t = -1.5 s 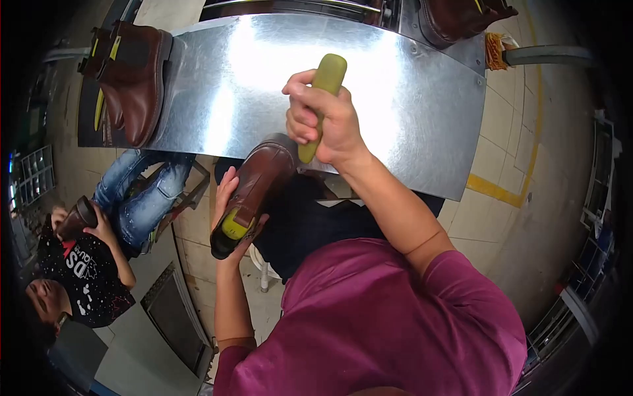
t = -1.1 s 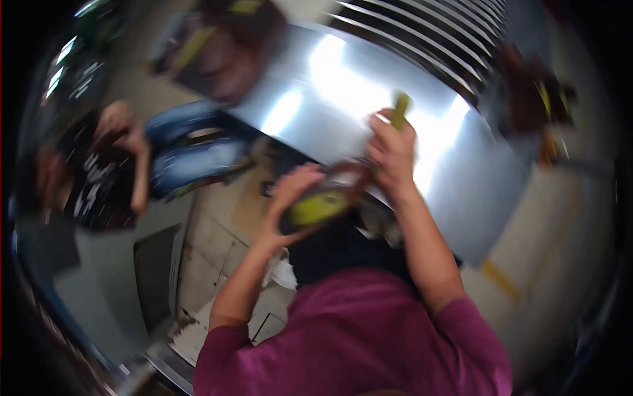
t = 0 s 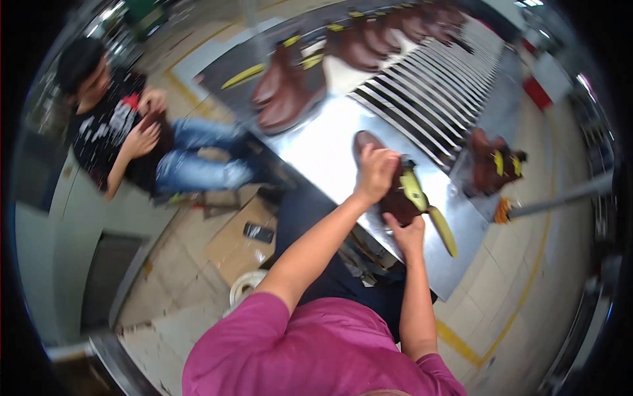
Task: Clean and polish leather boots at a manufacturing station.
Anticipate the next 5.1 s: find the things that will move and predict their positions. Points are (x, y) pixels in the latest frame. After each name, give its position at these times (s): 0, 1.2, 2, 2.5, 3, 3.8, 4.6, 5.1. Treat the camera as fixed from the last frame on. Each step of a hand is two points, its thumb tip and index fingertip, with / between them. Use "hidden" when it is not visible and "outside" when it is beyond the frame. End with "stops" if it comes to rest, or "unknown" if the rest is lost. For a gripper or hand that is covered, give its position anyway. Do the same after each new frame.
brown leather ankle boot: (394, 188) (376, 104) (378, 101) (380, 97) (381, 94) (378, 80) (347, 161) (352, 168)
left hand: (393, 159)/(396, 158) (361, 70)/(372, 83) (371, 34)/(385, 61) (341, 26)/(388, 60) (354, 21)/(385, 64) (337, 27)/(381, 64) (300, 151)/(329, 146) (316, 198)/(332, 177)
right hand: (385, 216)/(403, 202) (360, 131)/(401, 109) (358, 115)/(395, 96) (360, 124)/(396, 100) (364, 117)/(397, 97) (372, 91)/(383, 90) (332, 210)/(342, 186) (345, 216)/(354, 200)

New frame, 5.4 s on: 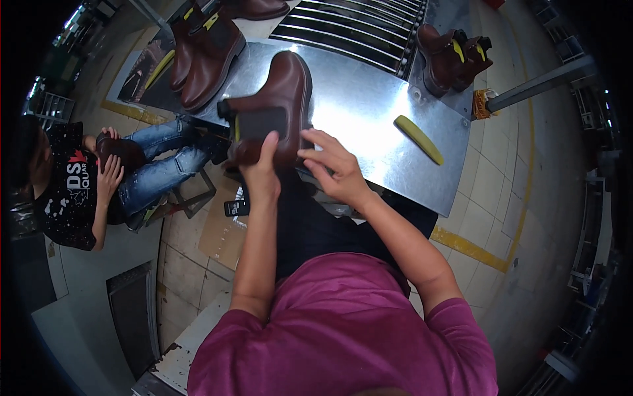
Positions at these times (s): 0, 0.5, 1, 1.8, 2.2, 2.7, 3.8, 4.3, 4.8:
brown leather ankle boot: (273, 114) (297, 156) (300, 163) (307, 153) (303, 163) (291, 110) (289, 109) (285, 105) (285, 100)
olive-green smoothing stick: (419, 140) (419, 140) (419, 140) (419, 140) (419, 140) (419, 140) (315, 63) (292, 35) (310, 38)
left hand: (273, 137)/(261, 128) (278, 207)/(266, 185) (273, 211)/(274, 200) (273, 189)/(291, 175) (266, 187)/(280, 175) (291, 157)/(259, 126) (261, 102)/(266, 99) (266, 107)/(268, 103) (275, 101)/(273, 99)
right hand: (312, 160)/(304, 147) (322, 122)/(326, 102) (329, 139)/(329, 107) (364, 139)/(367, 104) (365, 145)/(370, 112) (341, 154)/(367, 135) (296, 46)/(300, 45) (274, 26)/(279, 25) (300, 22)/(295, 34)

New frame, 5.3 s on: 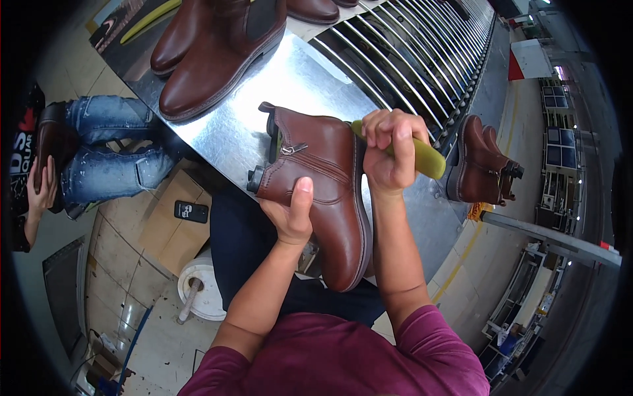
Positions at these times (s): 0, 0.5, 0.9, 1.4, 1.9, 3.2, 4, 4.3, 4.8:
brown leather ankle boot: (318, 180) (340, 197) (300, 259) (303, 277) (305, 268) (372, 189) hidden hidden hidden
olive-green smoothing stick: (401, 148) (445, 249) (431, 283) (405, 247) (413, 261) (413, 211) stops
left hand: (303, 183)/(300, 161) (323, 202)/(316, 184) (277, 287)/(286, 253) (290, 286)/(296, 278) (294, 286)/(299, 267) (385, 241)/(374, 193) unknown
right hand: (406, 131)/(387, 131) (453, 220)/(447, 202) (431, 253)/(417, 247) (394, 214)/(381, 220) (402, 233)/(393, 232) (369, 215)/(370, 189) (385, 163)/(376, 156) (380, 162)/(370, 154) (372, 170)/(364, 161)

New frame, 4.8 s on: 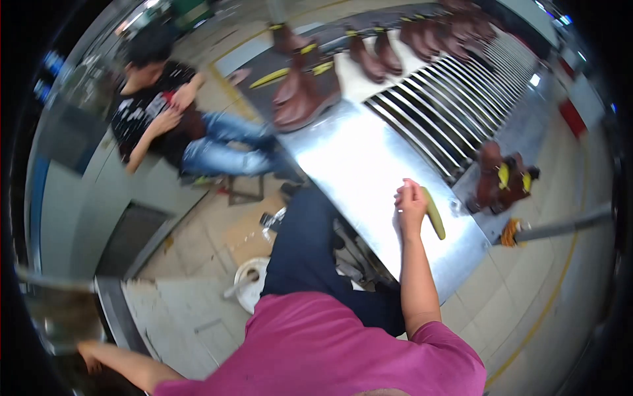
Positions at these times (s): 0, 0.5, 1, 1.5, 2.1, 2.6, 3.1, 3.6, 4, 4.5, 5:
brown leather ankle boot: (309, 97) (309, 97) (335, 128) (326, 216) (378, 167) (379, 125) (374, 151) (377, 174) stops
left hand: (69, 317)/(77, 334) (299, 105)/(284, 86) (335, 135)/(327, 115) (321, 232)/(315, 196) (374, 161)/(385, 149) (361, 81)/(382, 97) (350, 93)/(377, 112) (374, 189)/(411, 167) (375, 191)/(393, 178) (376, 193)/(394, 178) (388, 188)/(400, 175)
right hand: (408, 186)/(404, 181) (413, 196)/(409, 192) (410, 196)/(406, 193) (411, 193)/(408, 189) (369, 195)/(395, 179) (361, 151)/(392, 133) (360, 175)/(386, 154) (363, 192)/(393, 176) (362, 189)/(391, 177) (365, 190)/(391, 181) (373, 186)/(393, 178)

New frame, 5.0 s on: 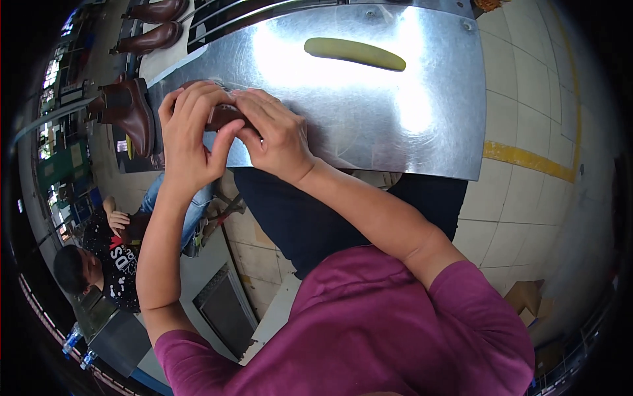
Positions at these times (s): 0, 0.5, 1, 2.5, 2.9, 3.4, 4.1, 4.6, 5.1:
brown leather ankle boot: (224, 115) (178, 123) (126, 125) (116, 112) (114, 114) (123, 107) (220, 119) (210, 119) (228, 121)
left hand: (238, 121)/(227, 95) (167, 154)/(173, 126) (133, 148)/(149, 119) (115, 131)/(141, 99) (116, 135)/(143, 102) (125, 129)/(149, 96) (229, 156)/(178, 145) (271, 136)/(250, 119) (252, 138)/(240, 114)
right hand: (238, 130)/(237, 98) (197, 160)/(188, 109) (141, 169)/(124, 120) (124, 145)/(122, 104) (123, 154)/(121, 110) (130, 147)/(123, 97) (260, 138)/(257, 97) (263, 137)/(250, 106) (252, 136)/(251, 103)

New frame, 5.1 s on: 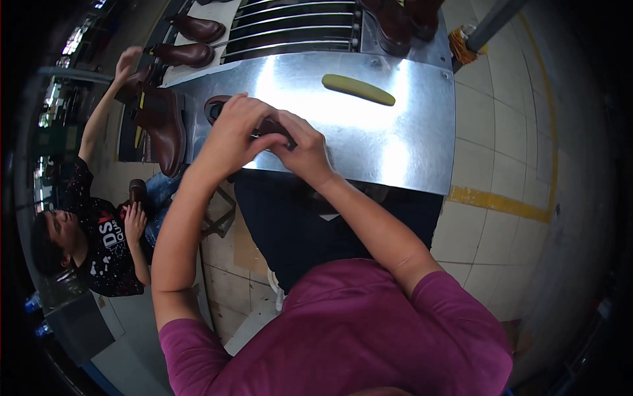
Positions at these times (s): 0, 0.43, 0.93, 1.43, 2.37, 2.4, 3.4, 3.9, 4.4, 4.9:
brown leather ankle boot: (259, 121) (259, 128) (262, 122) (251, 122) (163, 117) (164, 118) (233, 125) (262, 119) (259, 119) (257, 122)
left hand: (276, 137)/(271, 116) (266, 136)/(267, 115) (272, 124)/(271, 110) (238, 156)/(196, 136) (150, 130)/(168, 108) (149, 132)/(167, 108) (284, 133)/(226, 121) (269, 128)/(268, 101) (269, 124)/(264, 105) (262, 129)/(260, 107)
right hand: (271, 139)/(278, 113) (266, 144)/(268, 119) (271, 133)/(274, 117) (270, 149)/(276, 107) (182, 154)/(174, 114) (182, 154)/(174, 114) (249, 123)/(246, 103) (260, 146)/(266, 107) (261, 137)/(272, 108) (256, 142)/(270, 110)

